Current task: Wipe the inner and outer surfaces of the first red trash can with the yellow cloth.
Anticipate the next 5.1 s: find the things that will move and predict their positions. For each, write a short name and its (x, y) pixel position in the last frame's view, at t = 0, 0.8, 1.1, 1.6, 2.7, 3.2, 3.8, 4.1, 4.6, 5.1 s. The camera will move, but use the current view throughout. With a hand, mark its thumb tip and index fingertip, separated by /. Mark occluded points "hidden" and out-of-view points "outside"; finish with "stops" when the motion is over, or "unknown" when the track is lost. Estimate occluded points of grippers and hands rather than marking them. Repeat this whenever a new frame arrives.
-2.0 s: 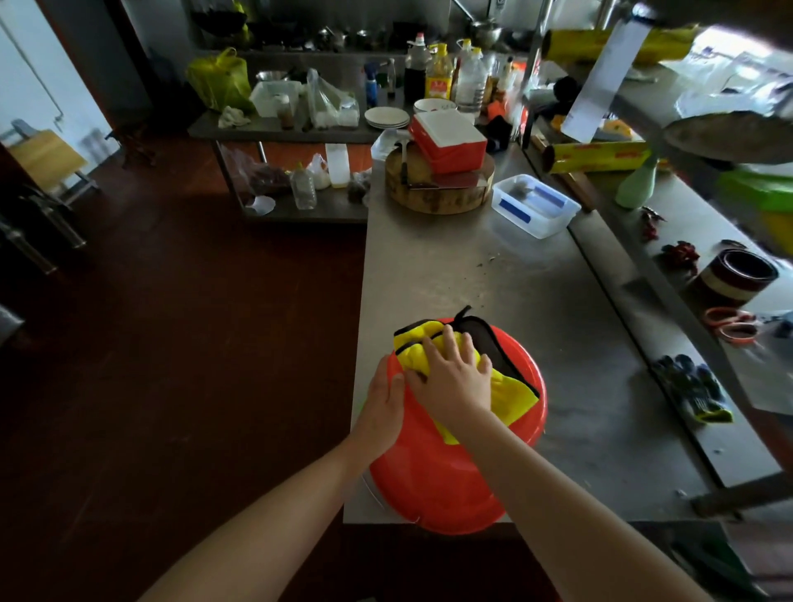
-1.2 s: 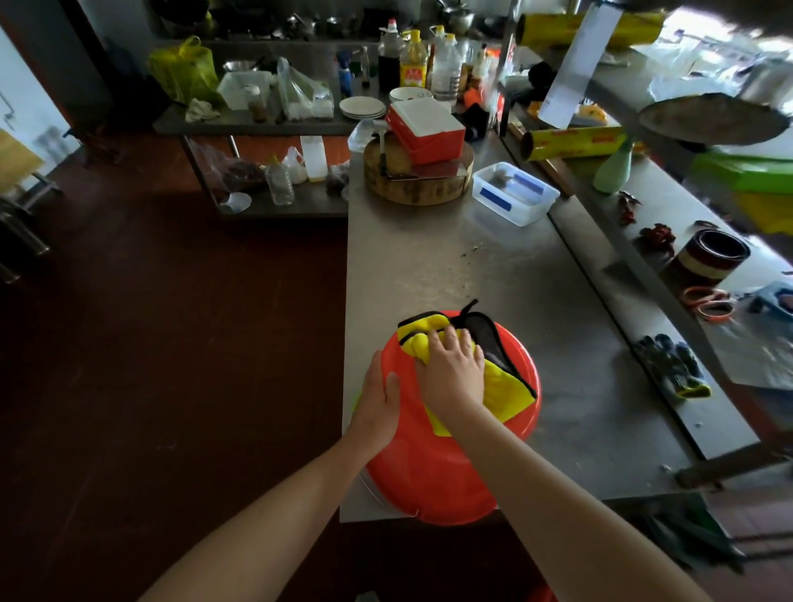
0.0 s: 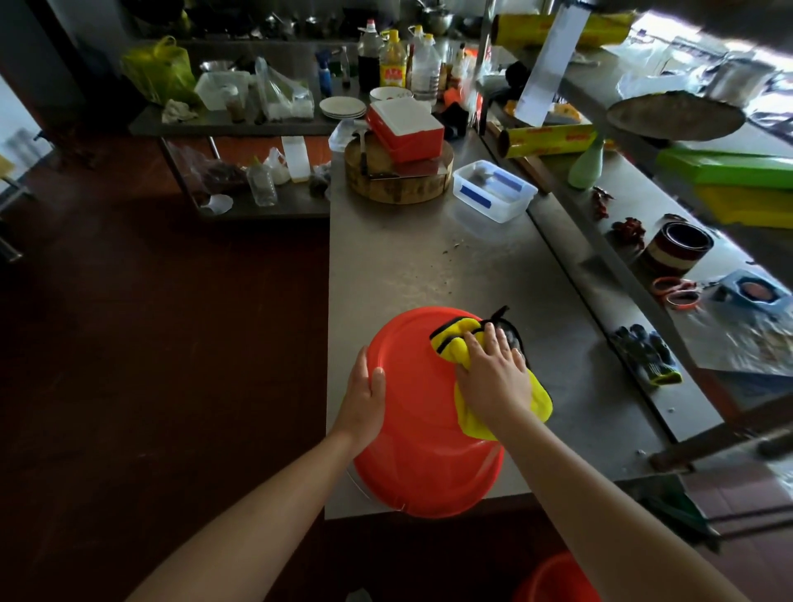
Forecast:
yellow cloth with black trim: (493, 376) (494, 382) (447, 393) (496, 399) (464, 431) (464, 443) (460, 393) (459, 403) (463, 362) (486, 430)
right hand: (458, 361)/(472, 328) (457, 370)/(472, 335) (401, 383)/(413, 343) (452, 386)/(468, 348) (432, 423)/(437, 377) (425, 446)/(425, 396) (435, 388)/(408, 347) (405, 412)/(399, 377) (411, 348)/(409, 332) (429, 421)/(426, 394)

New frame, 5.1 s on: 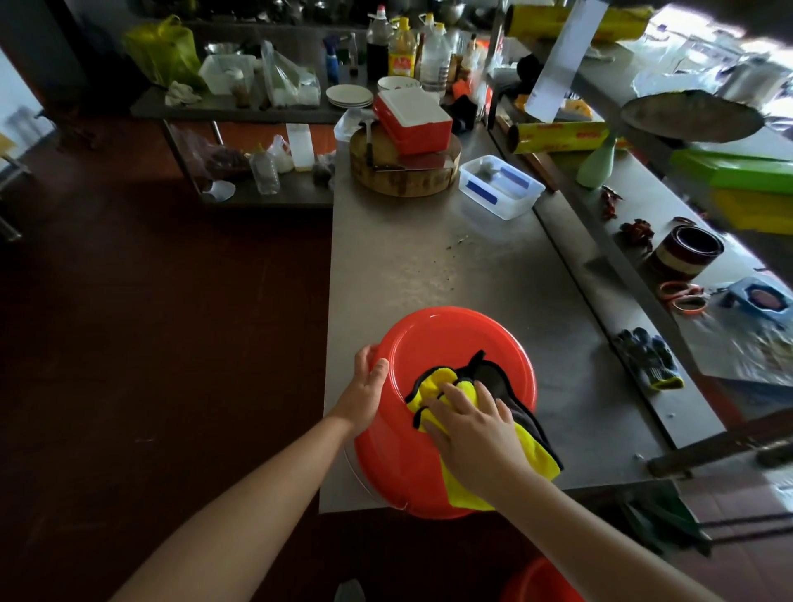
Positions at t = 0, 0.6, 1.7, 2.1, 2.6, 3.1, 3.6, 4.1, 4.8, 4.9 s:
red plastic bucket trash can: (444, 412) (444, 415) (451, 412) (452, 411) (453, 410) (452, 410) (454, 410) (453, 409) (458, 409) (459, 408)
yellow cloth with black trim: (486, 432) (475, 362) (492, 378) (499, 394) (507, 430) (509, 381) (516, 441) (501, 371) (489, 361) (499, 364)
left hand: (383, 357)/(377, 344) (386, 355)/(381, 344) (436, 431)/(394, 358) (440, 439)/(394, 357) stops
right hand: (428, 420)/(426, 392) (425, 340)/(426, 323) (440, 353)/(442, 337) (451, 375)/(453, 355) (458, 405)/(458, 380) (465, 362)/(464, 341) (475, 419)/(479, 395) (453, 344)/(453, 328) (442, 330)/(444, 318) (454, 332)/(456, 319)

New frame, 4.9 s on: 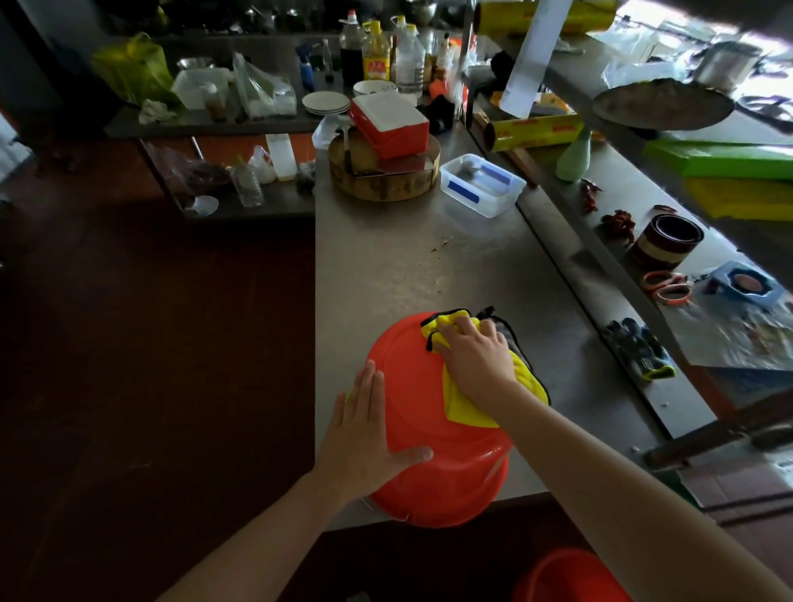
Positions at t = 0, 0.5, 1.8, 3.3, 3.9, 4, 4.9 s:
yellow cloth with black trim: (484, 370) (445, 385) (493, 421) (459, 374) (524, 413) (530, 434) (444, 415)
left hand: (432, 452)/(376, 369) (432, 453)/(374, 369) (437, 453)/(377, 365) (430, 463)/(379, 365) (435, 466)/(381, 366) (435, 466)/(380, 367) (426, 467)/(370, 373)
right hand: (437, 341)/(439, 327) (393, 363)/(397, 351) (447, 389)/(449, 373) (416, 347)/(413, 341) (483, 384)/(482, 372) (487, 399)/(484, 385) (407, 377)/(396, 362)

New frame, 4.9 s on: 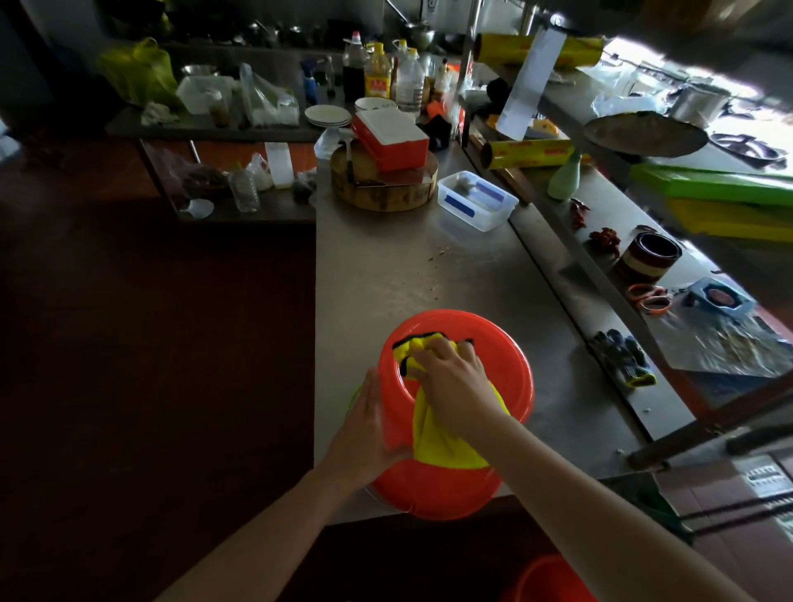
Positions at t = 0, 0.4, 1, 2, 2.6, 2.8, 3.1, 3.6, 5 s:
yellow cloth with black trim: (450, 403) (437, 359) (504, 362) (497, 466) (453, 441) (436, 419) (427, 381) (473, 348) (552, 337)
left hand: (433, 452)/(379, 364) (436, 451)/(391, 374) (437, 450)/(395, 377) (440, 452)/(383, 377) (418, 450)/(395, 376) (419, 444)/(394, 369) (417, 444)/(389, 368) (392, 390)/(389, 354) (556, 325)/(556, 317)
right hand: (417, 367)/(405, 354) (402, 339)/(396, 333) (477, 331)/(476, 330) (475, 449)/(476, 420) (412, 415)/(400, 400) (401, 386)/(392, 378) (407, 352)/(399, 344) (447, 318)/(448, 317) (567, 373)/(568, 347)

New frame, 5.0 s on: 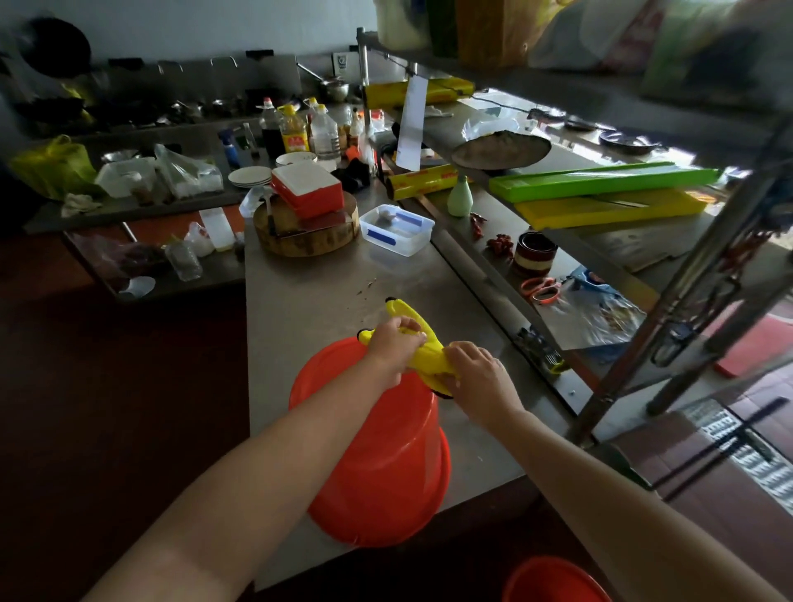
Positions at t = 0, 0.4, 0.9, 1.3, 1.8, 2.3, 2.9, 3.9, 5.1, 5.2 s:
red plastic bucket trash can: (372, 441) (372, 441) (372, 441) (372, 441) (372, 441) (369, 437) (360, 469) (327, 455) (338, 476) (341, 476)
yellow cloth with black trim: (415, 348) (509, 360) (511, 390) (520, 378) (482, 432) (479, 449) stops
left hand: (427, 334)/(424, 328) (494, 342)/(495, 319) (500, 362)/(503, 361) (498, 348)/(504, 356) (475, 380)/(483, 376) (416, 351)/(413, 332) (336, 436)/(307, 382) (287, 457)/(260, 431) (314, 409)/(292, 360) (317, 412)/(297, 366)
right hand: (445, 377)/(446, 353) (525, 327)/(510, 318) (546, 377)/(534, 369) (553, 385)/(537, 368) (494, 425)/(498, 412) (432, 355)/(437, 362) (360, 426)/(387, 365) (332, 419)/(354, 409) (329, 374)/(347, 340) (329, 370)/(350, 337)

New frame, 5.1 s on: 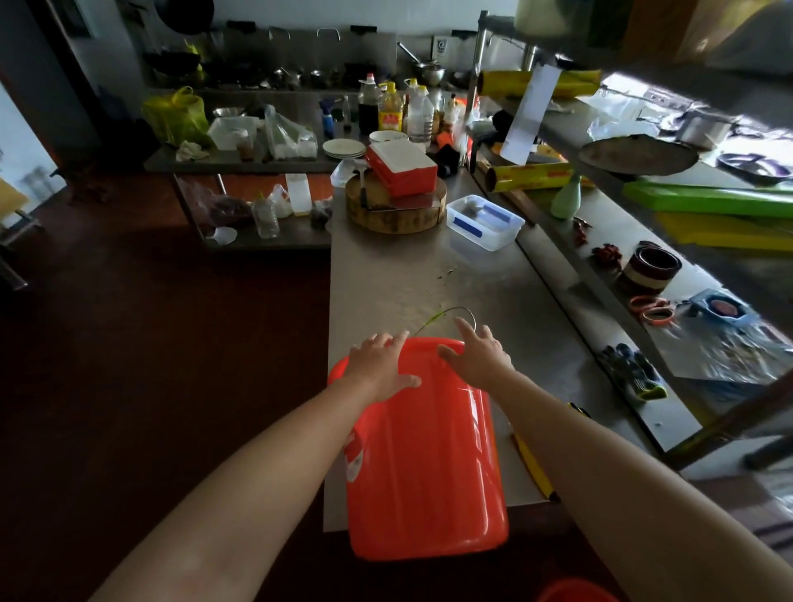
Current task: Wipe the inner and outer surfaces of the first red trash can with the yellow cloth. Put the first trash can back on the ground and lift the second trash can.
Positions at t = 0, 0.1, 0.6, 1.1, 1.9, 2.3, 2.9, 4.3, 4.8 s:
red plastic bucket trash can: (421, 447) (424, 448) (439, 517) (464, 596) outside outside outside outside outside
left hand: (420, 378)/(403, 327) (422, 381)/(405, 334) (448, 446)/(434, 394) (403, 432)/(403, 386) outside outside outside outside outside
right hand: (438, 348)/(457, 319) (438, 344)/(459, 317) (469, 334)/(471, 342) (481, 461)/(478, 468) outside outside outside outside outside

